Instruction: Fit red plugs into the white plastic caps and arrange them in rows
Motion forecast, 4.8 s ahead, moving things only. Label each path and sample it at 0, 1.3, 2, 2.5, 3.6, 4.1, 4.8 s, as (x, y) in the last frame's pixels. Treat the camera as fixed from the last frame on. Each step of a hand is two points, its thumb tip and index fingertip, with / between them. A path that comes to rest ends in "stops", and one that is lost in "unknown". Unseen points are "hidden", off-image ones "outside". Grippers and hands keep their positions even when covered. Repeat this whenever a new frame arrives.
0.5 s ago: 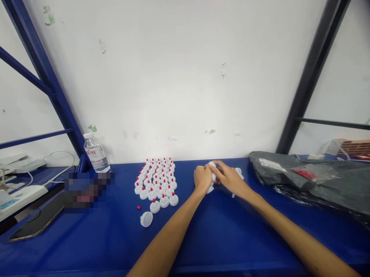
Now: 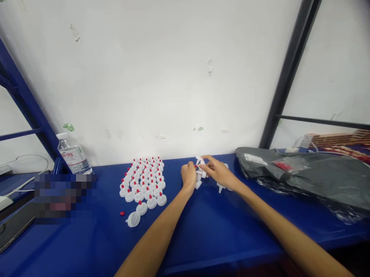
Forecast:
handful of white plastic caps: (199, 169) (202, 172) (203, 170) (203, 170) (204, 178) stops
left hand: (190, 163)/(196, 169) (195, 162)/(198, 174) (198, 163)/(201, 172) (199, 161)/(202, 169) (173, 188)/(175, 179) (165, 197)/(157, 179) (161, 180)/(159, 183)
right hand: (201, 166)/(199, 160) (207, 169)/(204, 167) (205, 166)/(203, 165) (204, 167)/(204, 164) (210, 160)/(211, 164) (209, 162)/(209, 167) (209, 163)/(207, 168)

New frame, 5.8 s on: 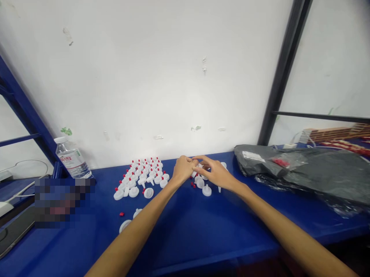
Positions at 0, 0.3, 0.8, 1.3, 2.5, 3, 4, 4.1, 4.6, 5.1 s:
handful of white plastic caps: (190, 168) (194, 167) (190, 170) (192, 169) (192, 177) hidden hidden hidden hidden hidden
left hand: (195, 163)/(190, 170) (194, 155)/(192, 168) (189, 154)/(189, 166) (194, 160)/(195, 167) (189, 155)/(195, 161) (148, 181)/(148, 181) unknown
right hand: (195, 169)/(193, 160) (198, 167)/(196, 157) (199, 169)/(198, 165) (201, 163)/(200, 167) (201, 163)/(201, 170) (193, 170)/(192, 172) (189, 159)/(189, 162) (190, 158)/(189, 161) (186, 162)/(189, 165) (186, 167)/(191, 168)

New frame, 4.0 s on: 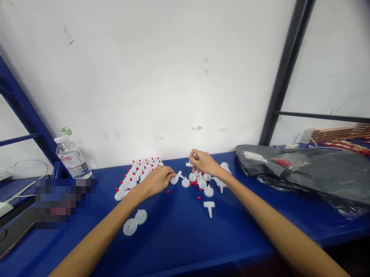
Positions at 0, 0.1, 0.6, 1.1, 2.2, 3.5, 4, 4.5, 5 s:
white plastic spout cap: (130, 227) (130, 227) (130, 227) (130, 227) hidden (127, 197) hidden hidden hidden
white plastic spout cap: (141, 216) (141, 216) (141, 216) (141, 216) (144, 217) (140, 196) stops
white plastic spout cap: (209, 206) (209, 206) (209, 206) (209, 206) (209, 206) (204, 191) hidden hidden hidden
right hand: (191, 159)/(190, 162) (192, 159)/(191, 161) (188, 162)/(190, 166) (187, 167)/(192, 168) (225, 197)/(222, 187) (204, 192)/(194, 180) (190, 175)/(183, 168) (189, 170)/(183, 166) (190, 170)/(184, 167)

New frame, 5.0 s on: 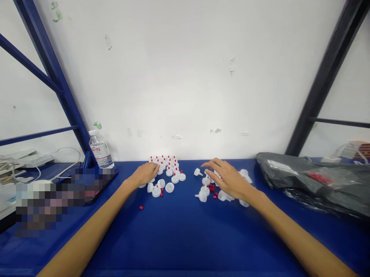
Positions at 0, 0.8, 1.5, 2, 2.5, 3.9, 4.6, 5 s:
handful of white plastic caps: (153, 172) (195, 155) (213, 168) (208, 175) (207, 176) hidden hidden hidden
white plastic spout cap: hidden hidden hidden (213, 218) (213, 218) (214, 209) hidden hidden
small red plug: hidden hidden hidden (199, 267) (199, 267) hidden hidden (205, 213)
left hand: (159, 167)/(156, 173) (193, 142)/(193, 153) (210, 155)/(214, 164) (208, 155)/(210, 165) (207, 153)/(210, 164) (142, 190)/(142, 185) (145, 190)/(146, 186) (149, 186)/(147, 181)
right hand: (209, 172)/(202, 168) (217, 157)/(213, 151) (219, 160)/(215, 163) (220, 163)/(218, 164) (221, 161)/(218, 164) (189, 233)/(197, 231) (183, 199)/(190, 200) (183, 192)/(189, 194)

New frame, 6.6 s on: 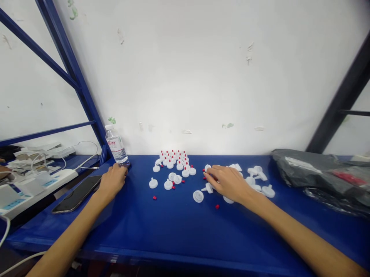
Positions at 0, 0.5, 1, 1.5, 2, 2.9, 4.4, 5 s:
handful of white caps with red plugs: hidden hidden hidden (188, 166) (178, 162) (180, 164) (195, 157) (197, 161)
left hand: (124, 174)/(126, 175) (144, 168)/(145, 170) (197, 168)/(199, 173) (157, 156)/(157, 155) (159, 160)/(160, 161) (156, 160)/(159, 161) (196, 157)/(196, 151) (193, 160)/(196, 153)
right hand: (208, 173)/(211, 180) (214, 166)/(218, 173) (216, 164)/(220, 172) (182, 177)/(183, 153) (173, 165)/(174, 161) (177, 162)/(180, 163) (195, 155)/(196, 160) (193, 155)/(202, 163)

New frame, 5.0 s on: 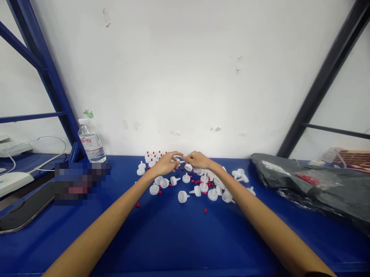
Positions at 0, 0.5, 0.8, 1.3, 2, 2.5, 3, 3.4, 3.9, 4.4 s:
left hand: (181, 163)/(185, 156) (187, 166)/(187, 164) (186, 168)/(184, 166) (183, 170)/(183, 165) (180, 159)/(182, 164) (183, 164)/(179, 171) (180, 167)/(183, 171) (157, 149)/(159, 151) (157, 153)/(158, 152) (163, 159)/(160, 157)
right hand: (182, 158)/(191, 166) (183, 156)/(189, 166) (183, 159)/(191, 166) (185, 157)/(189, 166) (189, 164)/(187, 162) (189, 171)/(188, 171) (187, 161)/(187, 164) (179, 157)/(178, 154) (163, 164)/(168, 161) (166, 169)/(169, 170)

